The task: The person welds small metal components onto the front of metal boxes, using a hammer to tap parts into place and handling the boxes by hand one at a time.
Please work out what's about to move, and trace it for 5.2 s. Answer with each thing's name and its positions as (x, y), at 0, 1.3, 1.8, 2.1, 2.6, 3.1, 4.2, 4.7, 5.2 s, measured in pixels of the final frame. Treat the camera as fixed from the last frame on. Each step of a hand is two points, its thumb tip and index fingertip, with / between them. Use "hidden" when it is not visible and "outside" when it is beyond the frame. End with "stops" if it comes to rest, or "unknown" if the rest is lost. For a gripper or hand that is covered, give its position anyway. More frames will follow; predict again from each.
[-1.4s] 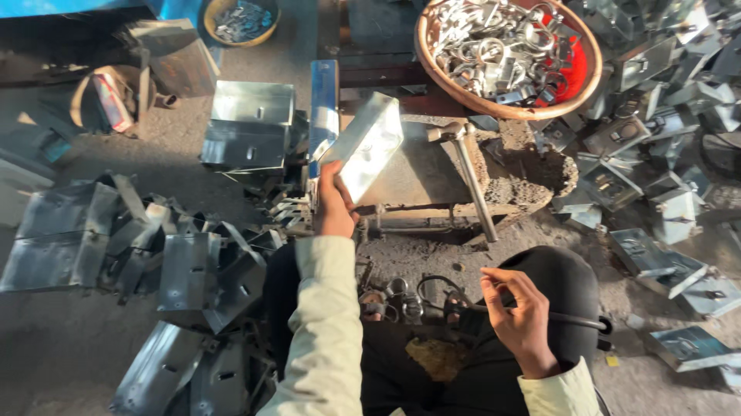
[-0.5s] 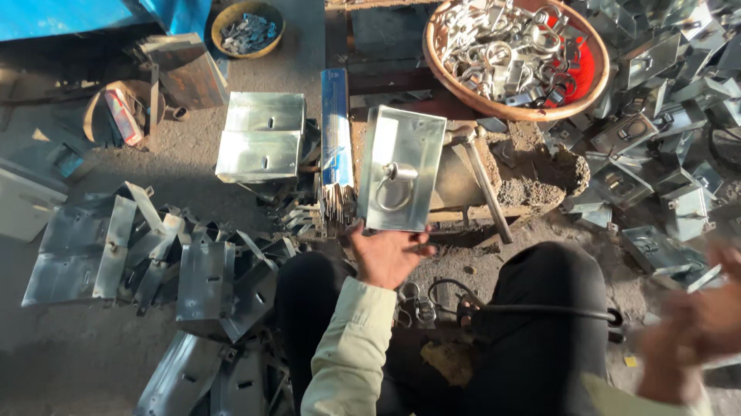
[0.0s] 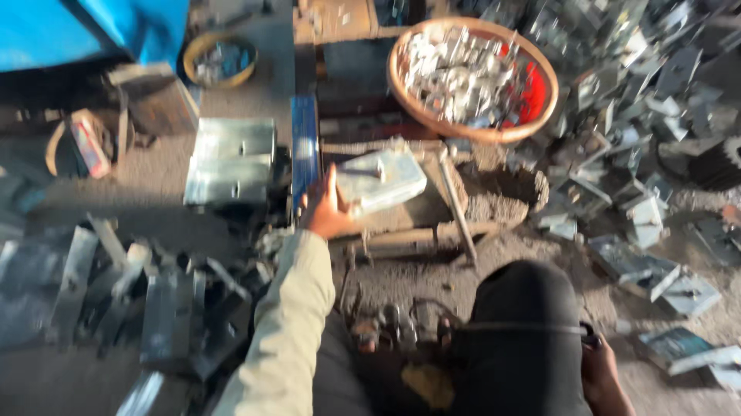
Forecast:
red and black welding electrode holder: (591, 337) (449, 203) (430, 198) (430, 198) (434, 200) (434, 199) (434, 196) (443, 194) (363, 220)
left hand: (362, 213)/(331, 165) (279, 203)/(265, 192) (283, 202)/(265, 188) (284, 200)/(269, 189) (281, 202)/(267, 191) (281, 201)/(268, 191) (282, 200)/(270, 190) (269, 199)/(259, 193) (246, 203)/(239, 200)
right hand: (618, 323)/(578, 322) (424, 232)/(460, 205) (410, 232)/(439, 198) (409, 229)/(440, 195) (411, 230)/(440, 198) (413, 231)/(442, 197) (417, 229)/(438, 197) (416, 239)/(454, 182) (382, 269)/(369, 228)

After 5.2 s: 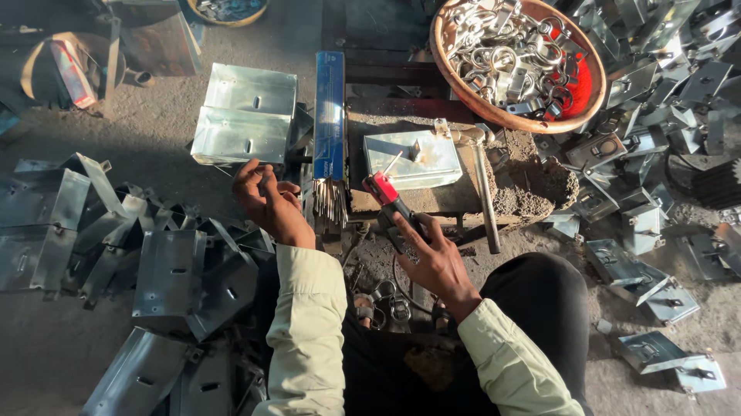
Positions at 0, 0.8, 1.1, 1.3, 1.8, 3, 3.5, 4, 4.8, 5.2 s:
metal box with ring handle: (413, 159) (413, 159) (413, 159) (413, 159) (413, 159) (411, 160) (453, 189) outside hidden hidden
slotted metal box: (139, 376) (139, 376) (139, 376) (139, 376) (139, 376) (139, 376) hidden hidden (134, 387) (106, 318)
red and black welding electrode holder: (394, 206) (390, 196) (387, 195) (387, 194) (384, 193) (595, 319) (599, 326) stops
left hand: (266, 169)/(257, 165) (255, 171)/(242, 162) (253, 173)/(241, 163) (253, 174)/(240, 165) (249, 173)/(236, 165) (381, 196)/(351, 134) (420, 223)/(424, 233) (543, 298)/(543, 239) (175, 371)/(163, 374) (43, 347)/(67, 319)
right hand: (400, 258)/(397, 215) (393, 253)/(391, 203) (389, 252)/(387, 200) (387, 252)/(388, 200) (388, 251)/(387, 200) (598, 327)/(581, 330) (503, 307)/(510, 280) outside (477, 243)/(476, 232) (480, 237)/(476, 228)

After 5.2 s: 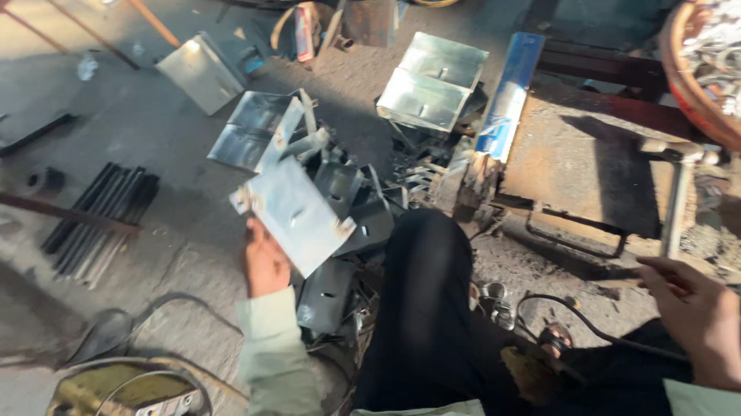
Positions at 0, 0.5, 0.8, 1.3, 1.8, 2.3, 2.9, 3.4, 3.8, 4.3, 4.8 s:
slotted metal box: (294, 216) (578, 198) (594, 203) (615, 186) (626, 182) (620, 209) (615, 214) (605, 216) (599, 219) stops
metal-handled hammer: (678, 194) (678, 194) (678, 194) (678, 194) (678, 194) (678, 194) (678, 194) (678, 194) (678, 209) (668, 218) (676, 349)
shiny metal ring latch: hidden hidden hidden (719, 108) (707, 194) (630, 224) (583, 228) (572, 228) (571, 233) (578, 228) (588, 228)
left hand: (255, 221)/(270, 209) (559, 184)/(556, 151) (618, 223)/(613, 182) (595, 153)/(583, 139) (637, 232)/(660, 187) (596, 253)/(610, 244) (594, 279)/(587, 253) (587, 293)/(575, 257) (585, 281)/(578, 256) (566, 259)/(578, 256) (594, 288)/(596, 250)
right hand: (647, 273)/(645, 262) (637, 268)/(639, 255) outside (708, 126)/(722, 96) outside (616, 231)/(629, 206) (587, 231)/(586, 211) (579, 228)/(576, 208) (665, 214)/(689, 205) (654, 248)/(664, 245) (648, 373)/(633, 372)

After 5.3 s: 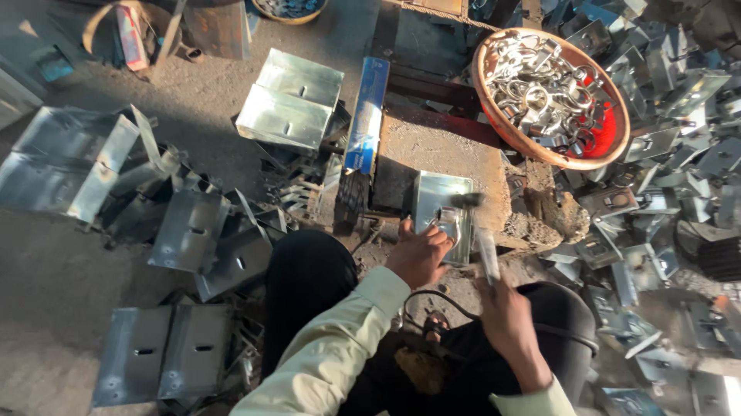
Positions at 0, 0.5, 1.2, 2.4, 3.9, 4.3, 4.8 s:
slotted metal box: (443, 216) (439, 217) (438, 216) (437, 165) (426, 151) (426, 156) (420, 160)
red and black welding electrode holder: (596, 348) (596, 348) (596, 348) (596, 348) (596, 348) (596, 348) (615, 324)
metal-handled hammer: (484, 237) (647, 388) (512, 228) (489, 211) stops
left hand: (444, 271)/(446, 249) (448, 272)/(445, 242) (431, 254)/(438, 250) (438, 124)/(431, 133) (410, 193)/(407, 202) (417, 153)/(422, 129) (419, 145)/(419, 137)
right hand: (483, 279)/(488, 281) (608, 362)/(604, 352) (507, 277)/(506, 264) (485, 269)/(494, 252) (535, 250)/(542, 230) (591, 366)/(557, 379) (637, 339)/(618, 317)

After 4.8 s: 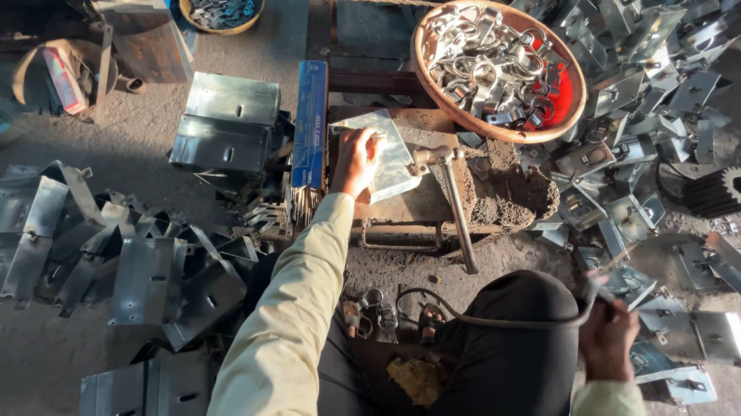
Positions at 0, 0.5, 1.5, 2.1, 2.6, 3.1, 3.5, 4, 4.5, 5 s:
slotted metal box: (380, 155) (392, 166) stops
red and black welding electrode holder: (594, 296) (483, 221) (435, 209) (432, 206) (432, 204) (431, 201) (432, 203) (429, 204) (433, 201) (576, 237)
left hand: (376, 140)/(375, 132) (386, 156)/(390, 140) (384, 150)/(387, 144) (387, 148)/(389, 143) (387, 147)/(390, 143) (384, 144)/(387, 140) (387, 146)/(389, 142) (386, 147)/(391, 142) (383, 149)/(384, 142) (380, 151)/(384, 140)
right hand: (626, 299)/(605, 279) (492, 239)/(478, 231) (405, 237)/(448, 206) (401, 236)/(443, 203) (401, 236)/(443, 203) (399, 234)/(443, 201) (400, 236)/(442, 203) (399, 237)/(440, 203) (404, 236)/(445, 202) (598, 256)/(565, 241)

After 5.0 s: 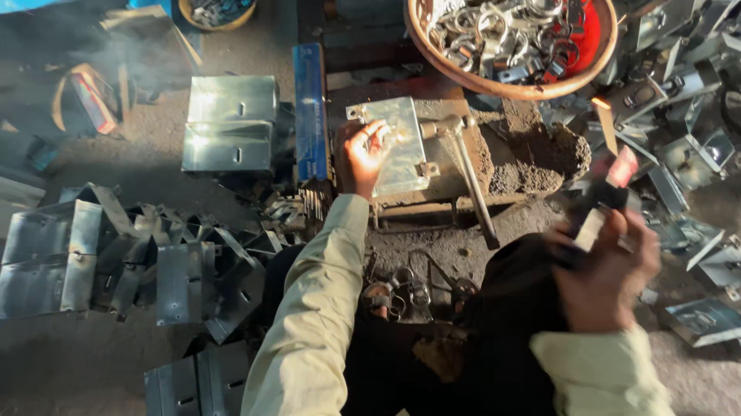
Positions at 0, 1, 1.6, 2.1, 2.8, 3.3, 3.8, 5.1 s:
slotted metal box: (390, 146) (370, 156) (431, 216) (413, 168) (398, 163) stops
red and black welding electrode holder: (602, 202) (636, 342) (636, 342) (636, 342) (619, 186) (448, 193) (436, 194) (449, 183)
left hand: (381, 133)/(383, 121) (349, 171)/(354, 166) (366, 245)/(434, 235) (389, 207)/(353, 152) (361, 194)/(337, 171) (350, 201)/(332, 183) (317, 188)/(308, 181) (308, 187)/(301, 183)
right hand: (632, 221)/(592, 206) (632, 326)/(638, 307) (447, 235)/(492, 190) (641, 324)/(592, 335) (639, 198)/(605, 178) (416, 230)/(458, 192) (407, 229)/(449, 189) (427, 216)/(457, 174)

